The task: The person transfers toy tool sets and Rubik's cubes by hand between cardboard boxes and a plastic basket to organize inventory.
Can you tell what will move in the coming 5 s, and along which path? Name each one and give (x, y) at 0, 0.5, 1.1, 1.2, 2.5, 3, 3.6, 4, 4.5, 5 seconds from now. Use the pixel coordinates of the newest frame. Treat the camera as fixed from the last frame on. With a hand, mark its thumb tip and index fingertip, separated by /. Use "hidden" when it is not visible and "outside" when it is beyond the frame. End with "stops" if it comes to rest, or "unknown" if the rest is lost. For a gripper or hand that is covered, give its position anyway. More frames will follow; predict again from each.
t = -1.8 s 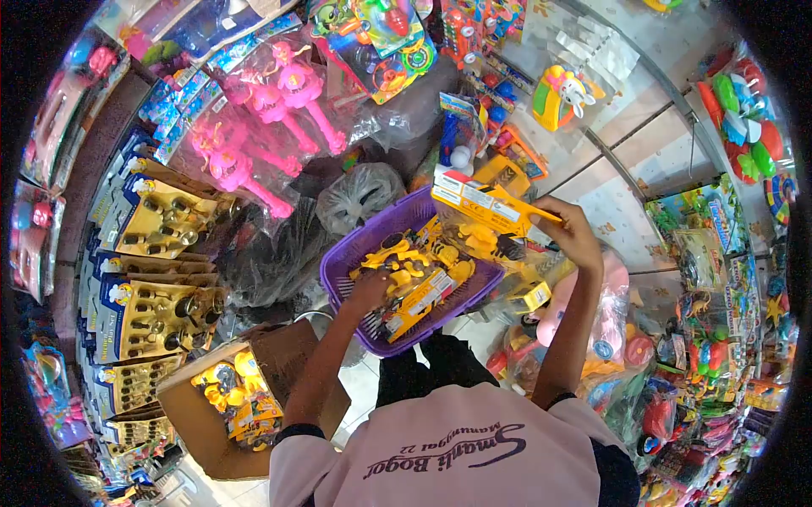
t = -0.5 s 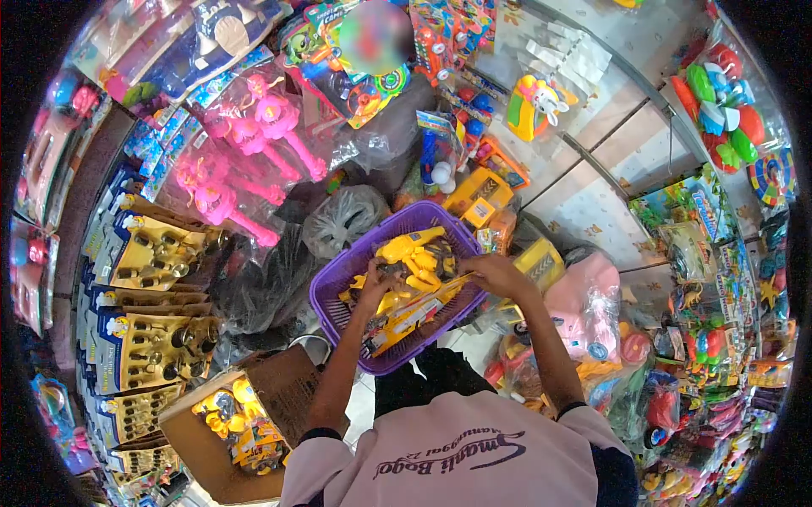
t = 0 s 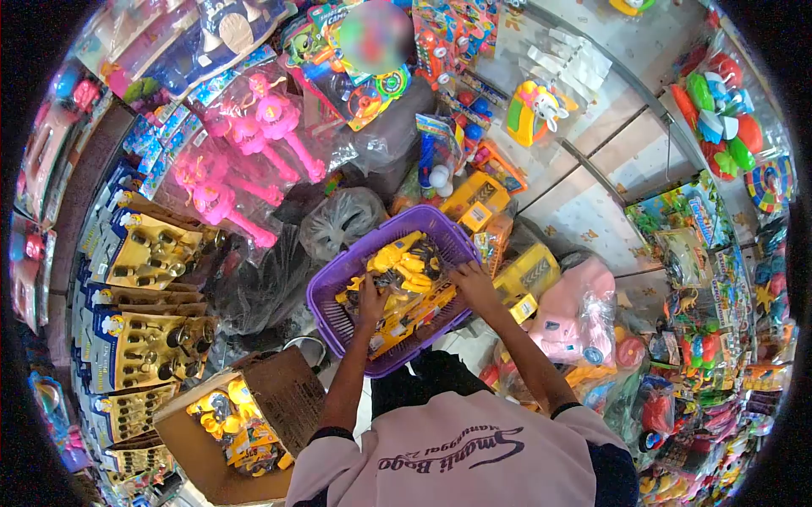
left hand: (390, 286)/(378, 274) (392, 309)/(370, 278) (380, 318)/(368, 284) (381, 319)/(364, 285) (408, 333)/(399, 313) (422, 381)/(417, 371) (408, 439)/(399, 431) (384, 461)/(379, 453) outside (215, 481)/(215, 465)
right hand: (461, 287)/(453, 276) (403, 294)/(407, 257) (403, 294)/(395, 262) (404, 295)/(399, 261) (432, 322)/(438, 311) (441, 360)/(445, 348) (447, 457)/(446, 457) (426, 486)/(425, 483) (395, 493)/(395, 485) outside/(233, 500)

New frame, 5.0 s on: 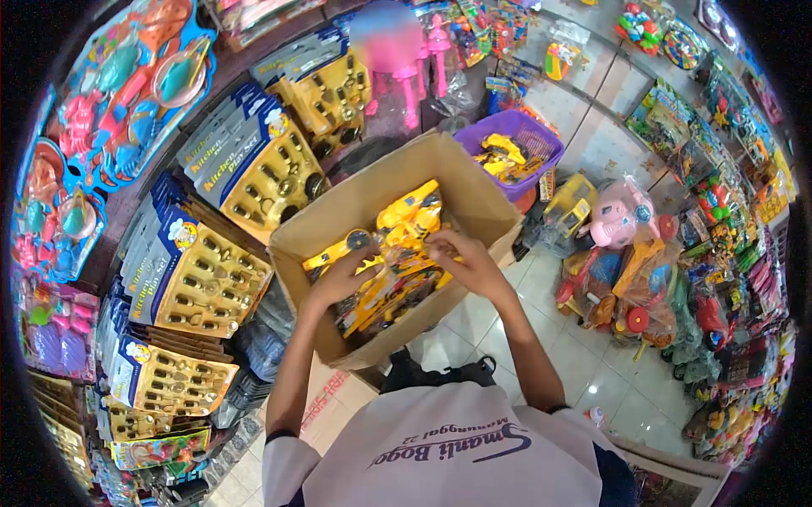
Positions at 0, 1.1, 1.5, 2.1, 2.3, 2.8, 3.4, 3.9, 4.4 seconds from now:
yellow toy tool set pack: (349, 262) (349, 264) (341, 250) (323, 223) (317, 216) (319, 209) (329, 199) (361, 177) (446, 157)
yellow toy tool set pack: (410, 222) (410, 222) (410, 222) (410, 222) (410, 222) (419, 227) (415, 213) (380, 229) (446, 193)
left hand: (378, 268)/(379, 252) (354, 279)/(349, 268) (277, 217)/(298, 218) (277, 216)/(277, 204) (265, 206)/(265, 196) (272, 202)/(275, 192) (284, 189)/(273, 171) (319, 180)/(329, 163) (408, 142)/(413, 135)
right hand: (434, 258)/(432, 241) (377, 273)/(371, 268) (359, 220)/(357, 213) (354, 184)/(352, 177) (394, 169)/(378, 173) (422, 280)/(411, 267) (435, 218)/(429, 208) (402, 171)/(395, 150) (494, 107)/(507, 59)

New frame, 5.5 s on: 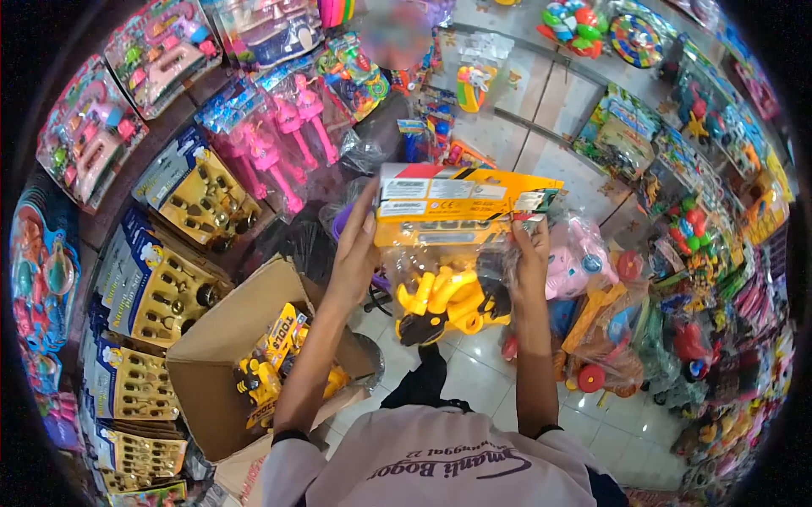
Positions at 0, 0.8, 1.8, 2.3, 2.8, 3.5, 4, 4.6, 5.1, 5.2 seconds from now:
yellow toy tool set pack: (444, 236) (388, 176) (389, 224) (382, 240) (368, 232) stops
yellow toy tool set pack: (450, 269) (425, 169) (435, 188) (415, 221) (418, 208) (412, 222) stops
left hand: (367, 213)/(372, 183) (372, 143)/(382, 149) (379, 219)/(356, 205) (406, 240)/(381, 231) (405, 211)/(388, 200) (399, 236)/(380, 226) (402, 232)/(379, 227) (417, 228)/(393, 220) (427, 322)/(427, 324) (425, 349)/(424, 350)
right hand: (517, 221)/(524, 203) (471, 131)/(459, 132) (456, 147)/(450, 151) (419, 181)/(418, 187) (429, 199)/(429, 182) (417, 223)/(408, 198) (421, 213)/(418, 191) (442, 218)/(438, 198) (460, 292)/(460, 293) (464, 303)/(466, 302)

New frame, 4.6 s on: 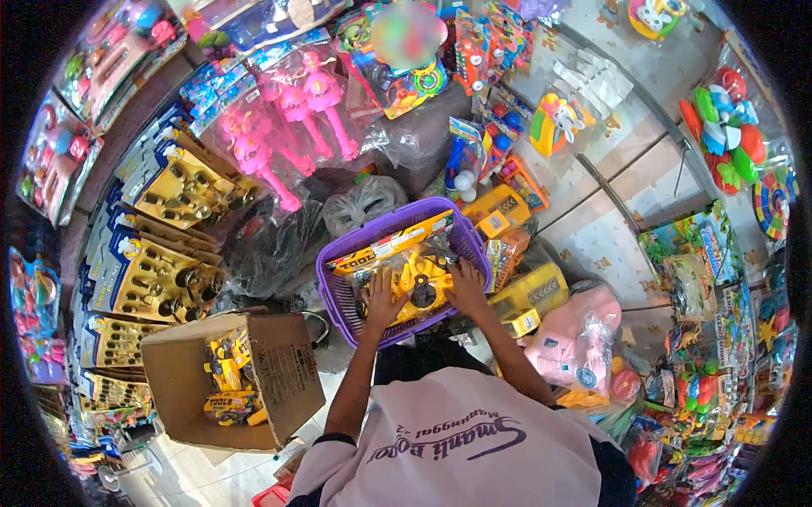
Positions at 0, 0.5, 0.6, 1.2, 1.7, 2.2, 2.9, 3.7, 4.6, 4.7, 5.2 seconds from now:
yellow toy tool set pack: (233, 407) (233, 407) (233, 407) (233, 407) (233, 407) (222, 409) (207, 413) (159, 400) (155, 382) (156, 381) (146, 373)
yellow toy tool set pack: (236, 356) (236, 356) (236, 356) (236, 356) (236, 356) (236, 356) (236, 356) (236, 356) (248, 354) (248, 356) (197, 377)
left hand: (410, 292)/(389, 269) (387, 385)/(388, 384) (380, 399)/(380, 396) (320, 456)/(324, 450) (201, 478)/(202, 468) (196, 415)/(193, 395) (178, 404)/(175, 383) (136, 399)/(135, 385) (132, 379)/(136, 370) (132, 378)/(136, 369) (123, 374)/(126, 362)
right hand: (446, 287)/(450, 262) (440, 354)/(440, 353) (443, 358)/(446, 356) (361, 424)/(363, 418) (231, 468)/(235, 456) (238, 422)/(232, 399) (208, 415)/(205, 406) (152, 395)/(154, 381) (258, 358)/(244, 341) (254, 356)/(244, 341) (210, 390)/(209, 380)

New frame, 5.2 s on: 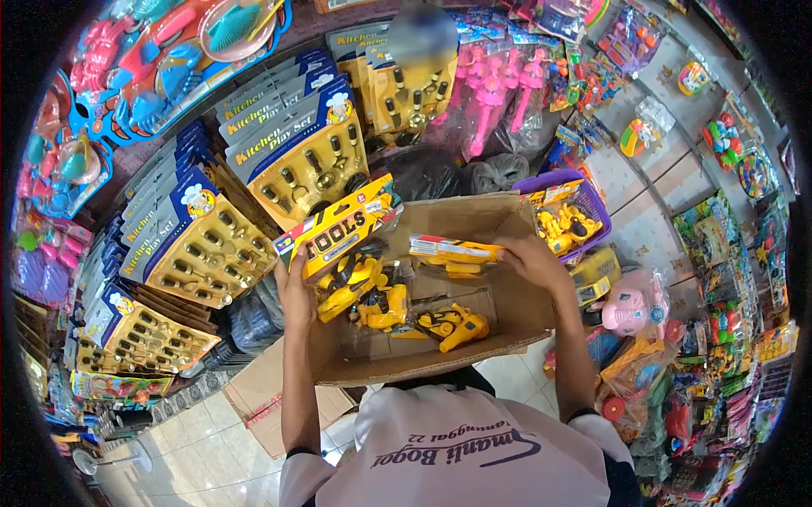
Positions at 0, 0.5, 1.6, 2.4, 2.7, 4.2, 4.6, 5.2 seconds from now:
yellow toy tool set pack: (345, 256) (519, 218) (726, 244) (645, 167) (642, 150) (651, 172) (624, 191) (641, 177)
yellow toy tool set pack: (454, 256) (476, 293) (659, 268) (608, 212) (601, 195) (613, 174) (613, 174) (608, 166)
left hand: (299, 249)/(300, 236) (395, 245)/(406, 231) (651, 234)/(647, 221) (591, 190)/(588, 191) (576, 172)/(576, 172) (573, 188)/(564, 202) (554, 210)/(540, 200) (551, 194)/(547, 183)
right hand: (503, 255)/(498, 246) (559, 247)/(562, 234) (696, 239)/(711, 227) (625, 201)/(619, 198) (620, 185)/(611, 183) (633, 171)/(627, 169) (633, 172)/(628, 171) (628, 167)/(625, 166)

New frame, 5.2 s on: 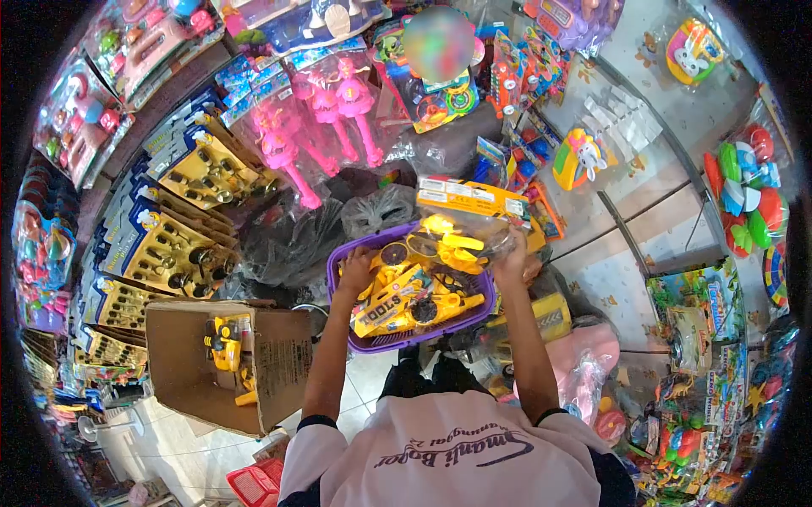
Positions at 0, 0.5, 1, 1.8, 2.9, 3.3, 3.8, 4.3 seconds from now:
yellow toy tool set pack: (464, 228) (441, 234) (450, 277) (456, 289) (454, 283) (448, 269) (440, 272) (433, 271)
left hand: (378, 265)/(376, 248) (393, 240)/(396, 235) (419, 255)/(414, 234) (412, 330)/(418, 316) (411, 302)/(402, 271) (418, 320)/(397, 280) (413, 290)/(398, 262) (424, 280)/(405, 254)
right hand: (513, 228)/(509, 225) (495, 235)/(493, 226) (499, 316)/(493, 300) (418, 285)/(431, 252) (435, 268)/(433, 253) (443, 240)/(446, 231) (433, 262)/(452, 230) (437, 263)/(452, 234)

